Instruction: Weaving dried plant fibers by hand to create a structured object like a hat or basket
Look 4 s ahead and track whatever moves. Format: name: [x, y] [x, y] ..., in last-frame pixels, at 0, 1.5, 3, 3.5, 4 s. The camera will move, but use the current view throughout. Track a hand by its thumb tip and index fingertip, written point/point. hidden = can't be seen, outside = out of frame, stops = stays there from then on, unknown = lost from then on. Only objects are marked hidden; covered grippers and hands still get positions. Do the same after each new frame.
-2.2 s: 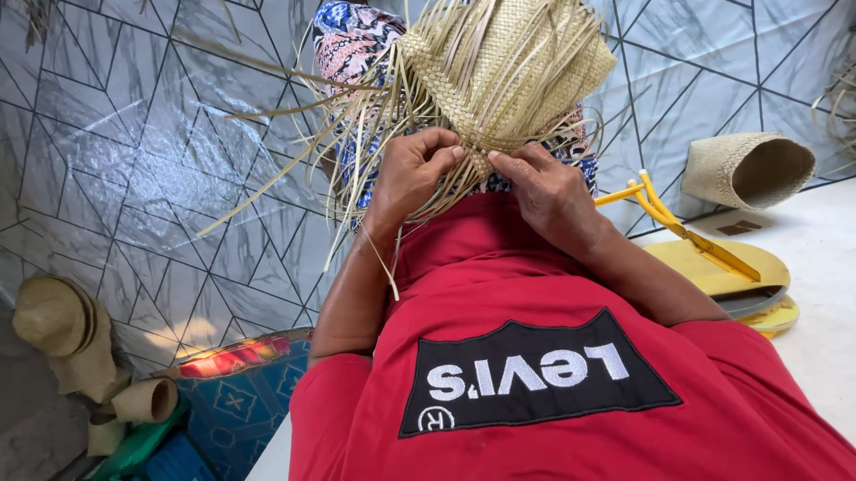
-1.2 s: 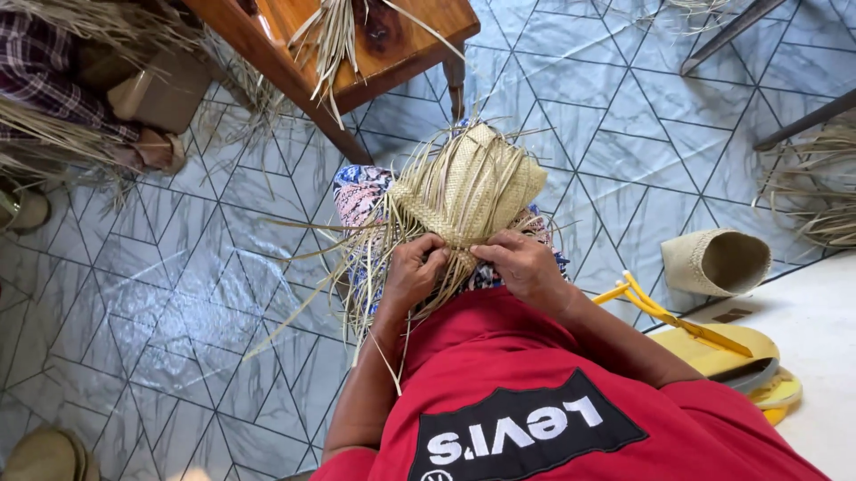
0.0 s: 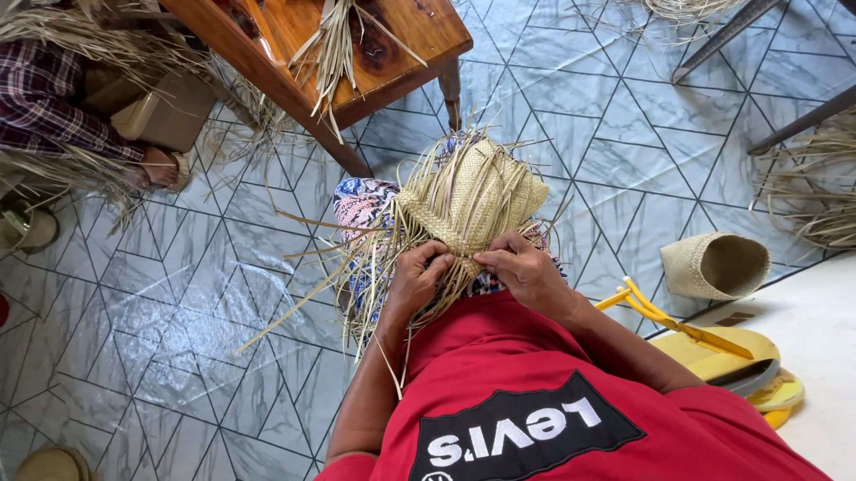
right hand: [493, 262]/[474, 258] [478, 266]/[471, 255] [345, 462]/[281, 467] [449, 406]/[394, 379] [503, 302]/[477, 279]

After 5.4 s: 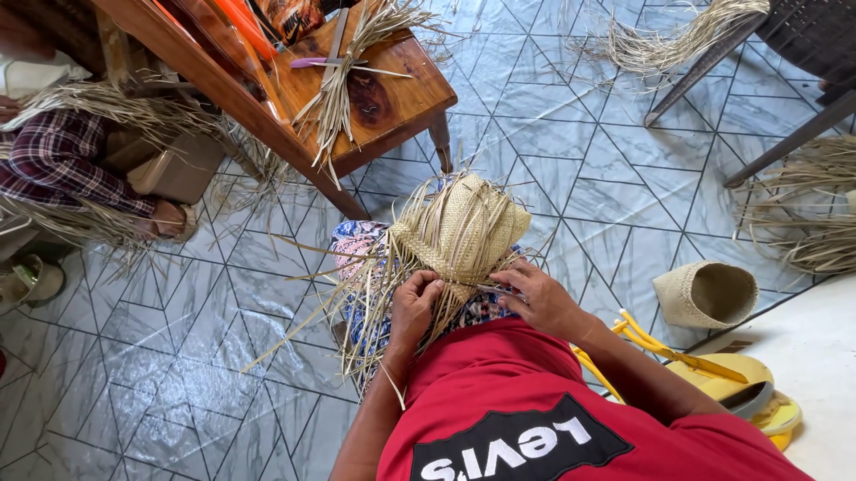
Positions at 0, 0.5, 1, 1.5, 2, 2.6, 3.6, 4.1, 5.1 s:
left hand: [440, 281]/[441, 283] [440, 280]/[439, 279] [438, 282]/[440, 283] [444, 273]/[445, 270] [445, 273]/[445, 275] [436, 274]/[437, 275] [426, 268]/[430, 271] [439, 269]/[434, 275] [452, 281]/[448, 287]
right hand: [496, 298]/[493, 280] [496, 303]/[490, 277] [494, 302]/[490, 282] [545, 351]/[533, 293] [544, 396]/[496, 389] [488, 292]/[487, 271] [473, 278]/[460, 265] [478, 277]/[462, 268] [486, 303]/[468, 286]

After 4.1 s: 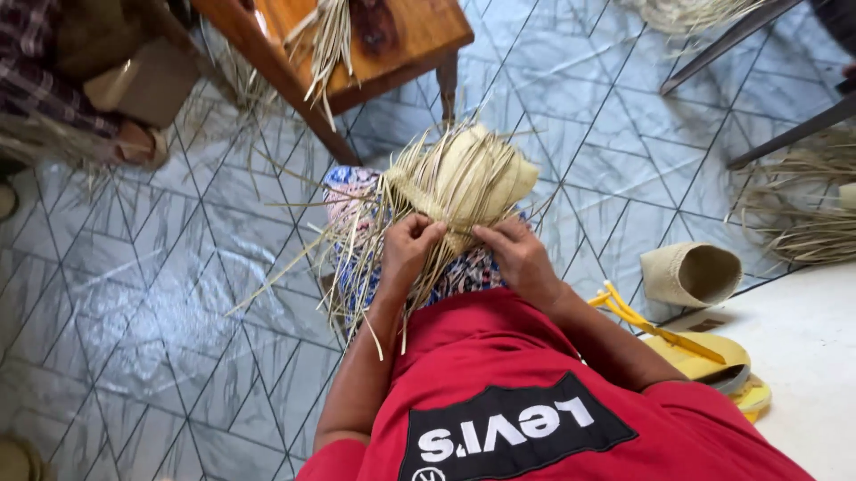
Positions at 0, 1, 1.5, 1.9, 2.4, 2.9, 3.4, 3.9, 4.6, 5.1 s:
partly woven straw basket with loose strands: [463, 180] [483, 196] [488, 204] [488, 200] [485, 197] [483, 196] [475, 189] stops
left hand: [447, 228]/[440, 234] [460, 242]/[454, 248] [468, 259]/[454, 270] [469, 257]/[455, 266] [458, 253]/[452, 250] [449, 251]/[446, 252] [431, 337]/[437, 332] [401, 282]/[411, 282] [450, 249]/[453, 250] [460, 298]/[465, 296]
right hand: [488, 240]/[472, 230] [494, 269]/[478, 249] [485, 278]/[478, 264] [483, 273]/[480, 263] [482, 263]/[480, 253] [480, 262]/[479, 250] [479, 251]/[477, 242] stops

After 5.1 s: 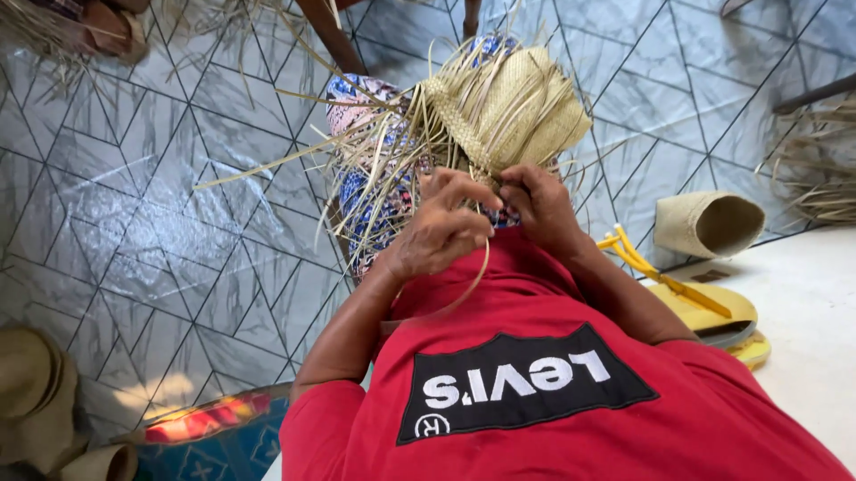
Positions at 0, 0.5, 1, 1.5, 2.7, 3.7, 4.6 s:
left hand: [485, 238]/[491, 236] [439, 333]/[454, 344] [451, 171]/[456, 164] [450, 169]/[455, 165] [460, 161]/[474, 146] [463, 168]/[463, 161] [467, 173]/[465, 172]
right hand: [501, 189]/[501, 177] [498, 184]/[496, 174] [499, 185]/[498, 175] [497, 183]/[494, 174] [498, 191]/[492, 180] [496, 197]/[491, 190] [516, 207]/[502, 198]

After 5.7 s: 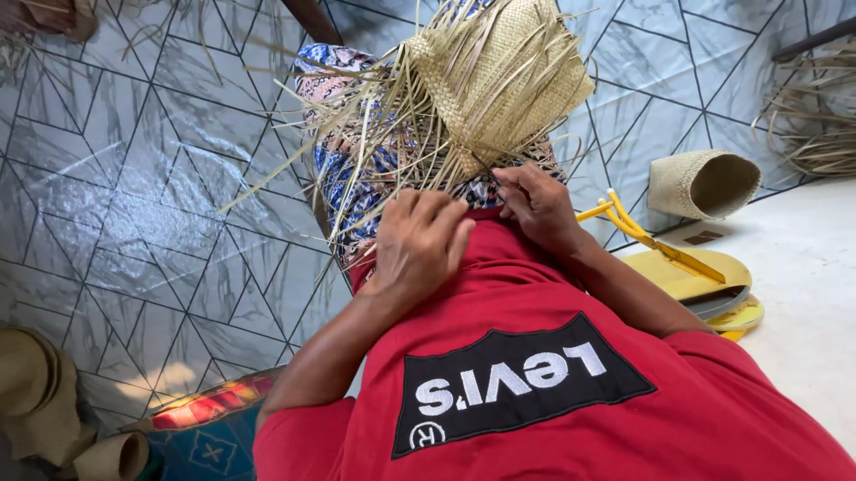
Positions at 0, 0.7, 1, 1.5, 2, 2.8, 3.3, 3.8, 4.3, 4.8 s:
partly woven straw basket with loose strands: [500, 80] [500, 74] [503, 68] [497, 65] [496, 68] [496, 68] [492, 72] [494, 66] [494, 65] [473, 70]
left hand: [471, 221]/[468, 204] [453, 133]/[449, 134] [455, 125]/[454, 128] [470, 142]/[462, 149] [459, 135]/[458, 146] [464, 145]/[453, 144] [461, 149]/[450, 146] [466, 148]/[454, 147] [450, 134]/[443, 130] [435, 130]/[427, 125]
right hand: [506, 188]/[496, 175] [498, 178]/[489, 160] [496, 172]/[483, 152] [492, 175]/[473, 148] [492, 173]/[472, 145] [489, 173]/[472, 144] outside [511, 137]/[500, 130] [481, 168]/[464, 147] [534, 196]/[513, 177]

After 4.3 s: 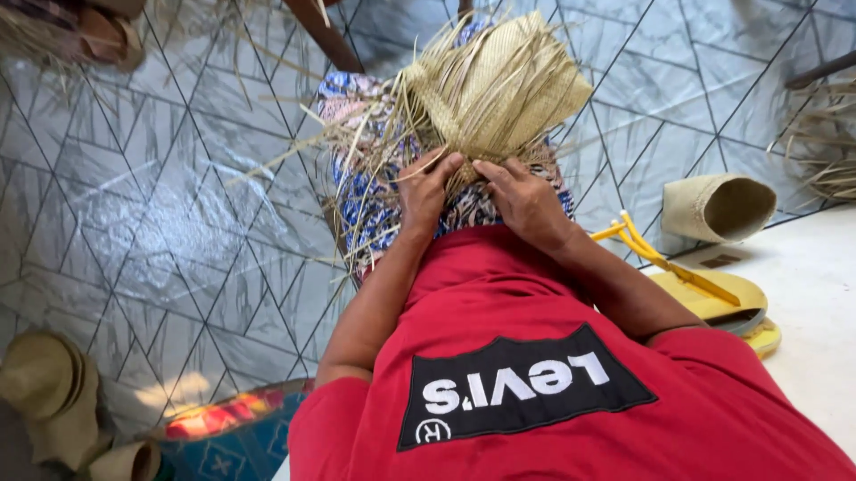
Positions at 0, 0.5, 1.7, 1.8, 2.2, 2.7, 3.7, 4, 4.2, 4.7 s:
partly woven straw basket with loose strands: [499, 88] [479, 93] [496, 101] [513, 121] [505, 111] [502, 108] [503, 109] [500, 109] stops
left hand: [457, 152]/[451, 148] [443, 148]/[436, 143] [453, 161]/[454, 164] [464, 177]/[464, 184] [454, 167]/[449, 158] [457, 173]/[450, 157] [451, 157]/[449, 151] [449, 156]/[450, 155] [447, 151]/[449, 160] [464, 161]/[447, 179]
right hand: [486, 184]/[469, 164] [538, 212]/[517, 193] [631, 225]/[629, 219] [619, 210]/[611, 204] [458, 216]/[456, 196] [473, 184]/[482, 181] [501, 200]/[512, 201] [479, 192]/[487, 187] [489, 180]/[498, 180] [491, 187]/[517, 132]

